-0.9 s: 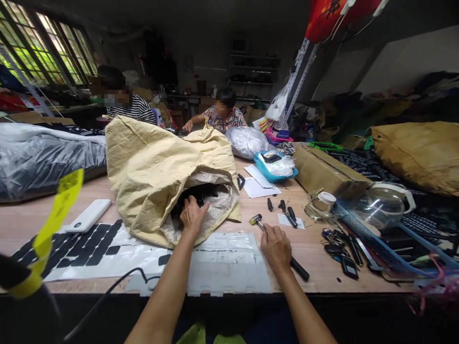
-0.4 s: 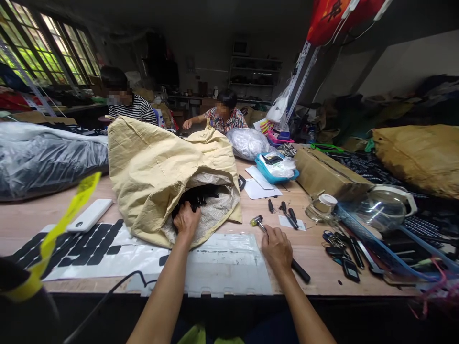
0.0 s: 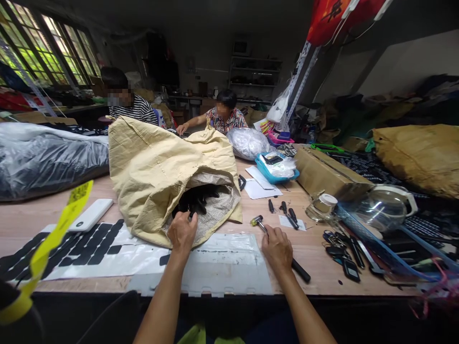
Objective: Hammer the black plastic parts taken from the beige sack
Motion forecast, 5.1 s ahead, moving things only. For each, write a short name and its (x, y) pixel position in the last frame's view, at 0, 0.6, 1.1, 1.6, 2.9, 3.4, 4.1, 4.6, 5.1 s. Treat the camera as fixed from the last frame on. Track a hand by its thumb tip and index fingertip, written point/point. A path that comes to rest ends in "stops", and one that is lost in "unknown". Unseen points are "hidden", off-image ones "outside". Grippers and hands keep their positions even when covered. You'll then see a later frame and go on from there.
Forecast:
small mallet with yellow head and black handle: (280, 249) (281, 249) (281, 248) (253, 255) (279, 244) (278, 246) (277, 250) (281, 250) (276, 243)
black plastic part: (189, 218) (230, 239) (231, 237) (229, 238) (231, 238) (230, 237) (227, 241) (234, 242) (230, 233)
left hand: (192, 214)/(191, 213) (223, 243)/(227, 238) (227, 242)/(229, 236) (228, 242)/(228, 238) (227, 240)/(227, 240) (225, 237)/(225, 242) (222, 240)/(223, 249) (227, 242)/(228, 248) (225, 233)/(225, 241)
right hand: (268, 234)/(263, 227) (267, 234)/(263, 226) (266, 232)/(262, 225) (246, 245)/(238, 235) (264, 228)/(260, 221) (263, 230)/(259, 223) (262, 235)/(257, 227) (267, 234)/(261, 226) (262, 229)/(259, 222)

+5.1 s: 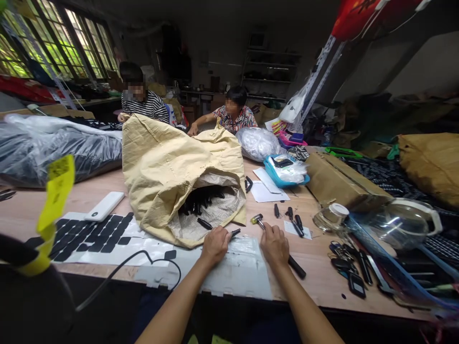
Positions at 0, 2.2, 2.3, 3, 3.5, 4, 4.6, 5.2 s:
black plastic part: (205, 224) (205, 224) (205, 224) (206, 224) (223, 229) (233, 246) stops

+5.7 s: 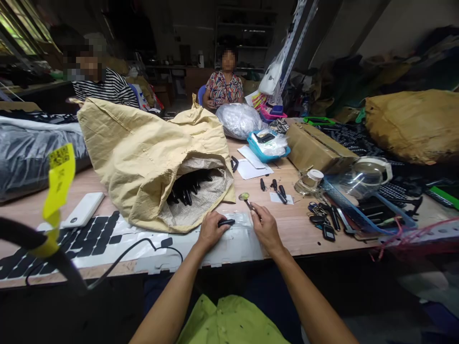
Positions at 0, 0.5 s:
small mallet with yellow head and black handle: (260, 220) (247, 234)
right hand: (254, 211)/(247, 203) (241, 229)/(231, 220)

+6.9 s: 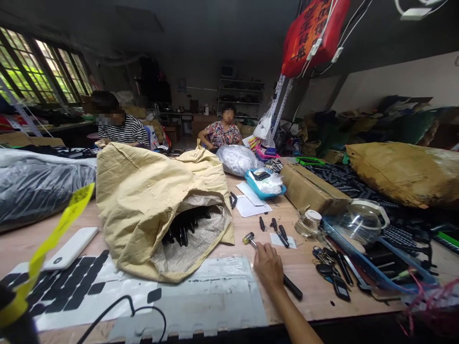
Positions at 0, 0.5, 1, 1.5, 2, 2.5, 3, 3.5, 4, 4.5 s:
black plastic part: hidden hidden hidden hidden (188, 238) (185, 236) (194, 241) (226, 262) stops

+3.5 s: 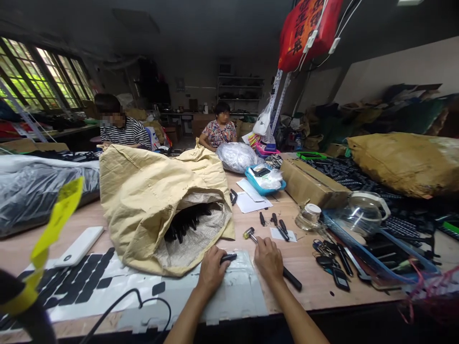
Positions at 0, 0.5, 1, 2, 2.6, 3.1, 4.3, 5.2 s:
small mallet with yellow head and black handle: (273, 260) (272, 260) (273, 260) (273, 260) (273, 261) (264, 264) (275, 261) (274, 260)

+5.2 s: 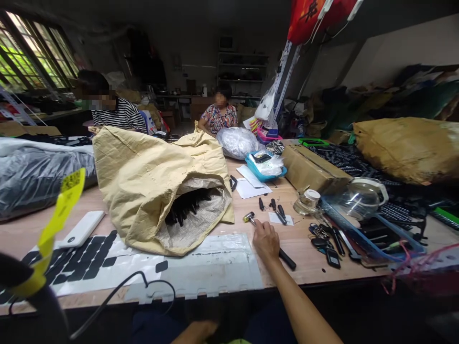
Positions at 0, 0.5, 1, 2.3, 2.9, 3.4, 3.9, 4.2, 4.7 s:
small mallet with yellow head and black handle: (270, 242) (269, 242) (271, 242) (270, 242) (270, 240) (250, 255) (251, 256) (260, 248) (269, 241)
black plastic part: hidden hidden hidden (225, 237) (225, 241) (226, 242) (226, 240) (226, 240) (229, 247)
right hand: (257, 228)/(253, 221) (257, 228)/(253, 221) (258, 228)/(254, 221) (257, 228)/(254, 221) (258, 228)/(254, 220) (244, 247)/(236, 237) (244, 251)/(234, 239) (253, 239)/(245, 229) (257, 229)/(253, 222)

